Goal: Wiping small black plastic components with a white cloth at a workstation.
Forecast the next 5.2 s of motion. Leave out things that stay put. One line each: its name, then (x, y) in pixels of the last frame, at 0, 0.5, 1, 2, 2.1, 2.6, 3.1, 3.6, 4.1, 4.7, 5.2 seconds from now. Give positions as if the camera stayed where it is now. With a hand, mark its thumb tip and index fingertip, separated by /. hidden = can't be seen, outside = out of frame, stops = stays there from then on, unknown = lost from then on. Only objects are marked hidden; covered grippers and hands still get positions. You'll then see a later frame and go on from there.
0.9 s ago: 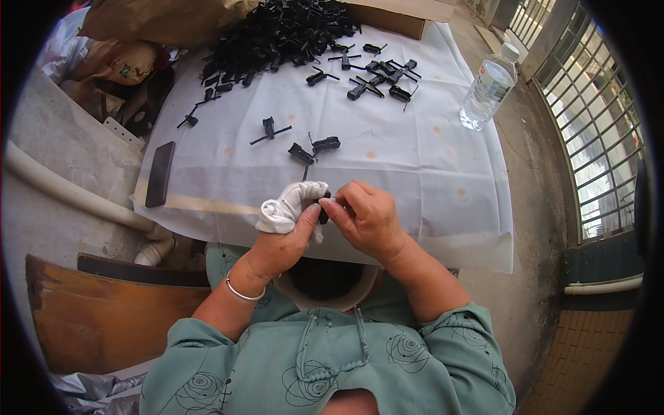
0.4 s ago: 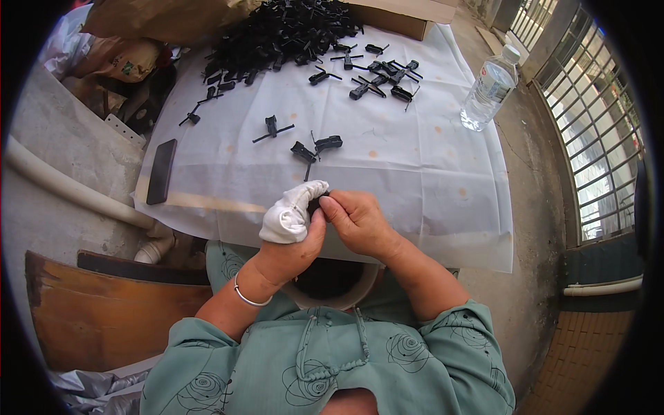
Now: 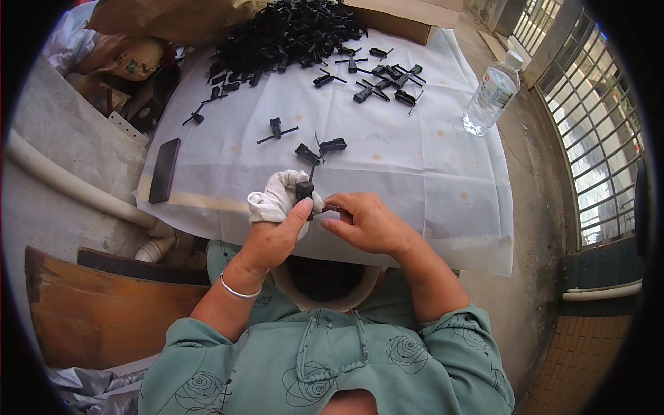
white cloth: (276, 198) (290, 205) (278, 225) (279, 201) (279, 204) (270, 194) (283, 202) (280, 217) (269, 181) (279, 199) (282, 207)
black plastic component: (304, 191) (311, 202) (306, 220) hidden hidden hidden hidden hidden hidden hidden hidden
black plastic component: (333, 145) (333, 145) (333, 145) (312, 191) (312, 192) (296, 184) (304, 198) (303, 208) hidden hidden hidden
black plastic component: (308, 155) (308, 155) (308, 155) (308, 155) (308, 155) (308, 155) (308, 155) (308, 155) (299, 164) (312, 190) (314, 194)
thin metal hand tool: (330, 209) (336, 202) (338, 200) hidden hidden (320, 202) (331, 195) (323, 187) (316, 180) hidden hidden
left hand: (310, 202)/(307, 180) (318, 213)/(323, 194) (311, 227)/(314, 205) (312, 205)/(314, 184) (314, 203)/(313, 182) (304, 195)/(300, 173) (309, 209)/(317, 189) (307, 220)/(309, 195) (299, 175)/(292, 155) (315, 202)/(313, 182) (314, 203)/(314, 181)
right hand: (328, 214)/(332, 211) (326, 206)/(333, 207) (317, 196)/(329, 202) (320, 195)/(326, 204) (318, 197)/(322, 207) (323, 200)/(324, 199) (320, 201)/(328, 204) (311, 203)/(319, 209) (327, 183)/(331, 182) (321, 193)/(325, 205) (319, 197)/(322, 211)

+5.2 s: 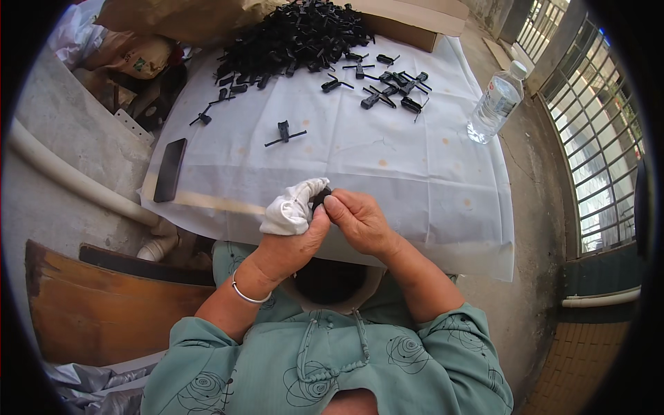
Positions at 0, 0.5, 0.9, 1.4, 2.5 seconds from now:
white cloth: (288, 210) (276, 196) (271, 193) (280, 204) (274, 205)
black plastic component: (320, 198) (304, 188) (291, 187) (302, 202) (294, 207)
thin metal hand tool: hidden (324, 212) (330, 210) (320, 206) (341, 192)
left hand: (320, 207)/(320, 185) (309, 198)/(307, 175) (294, 193)/(298, 169) (312, 211)/(317, 192) (297, 219)/(313, 195)
right hand: (325, 201)/(328, 214) (329, 208)/(329, 206) (330, 217)/(330, 210) (322, 207)/(326, 216) (335, 193)/(340, 203)

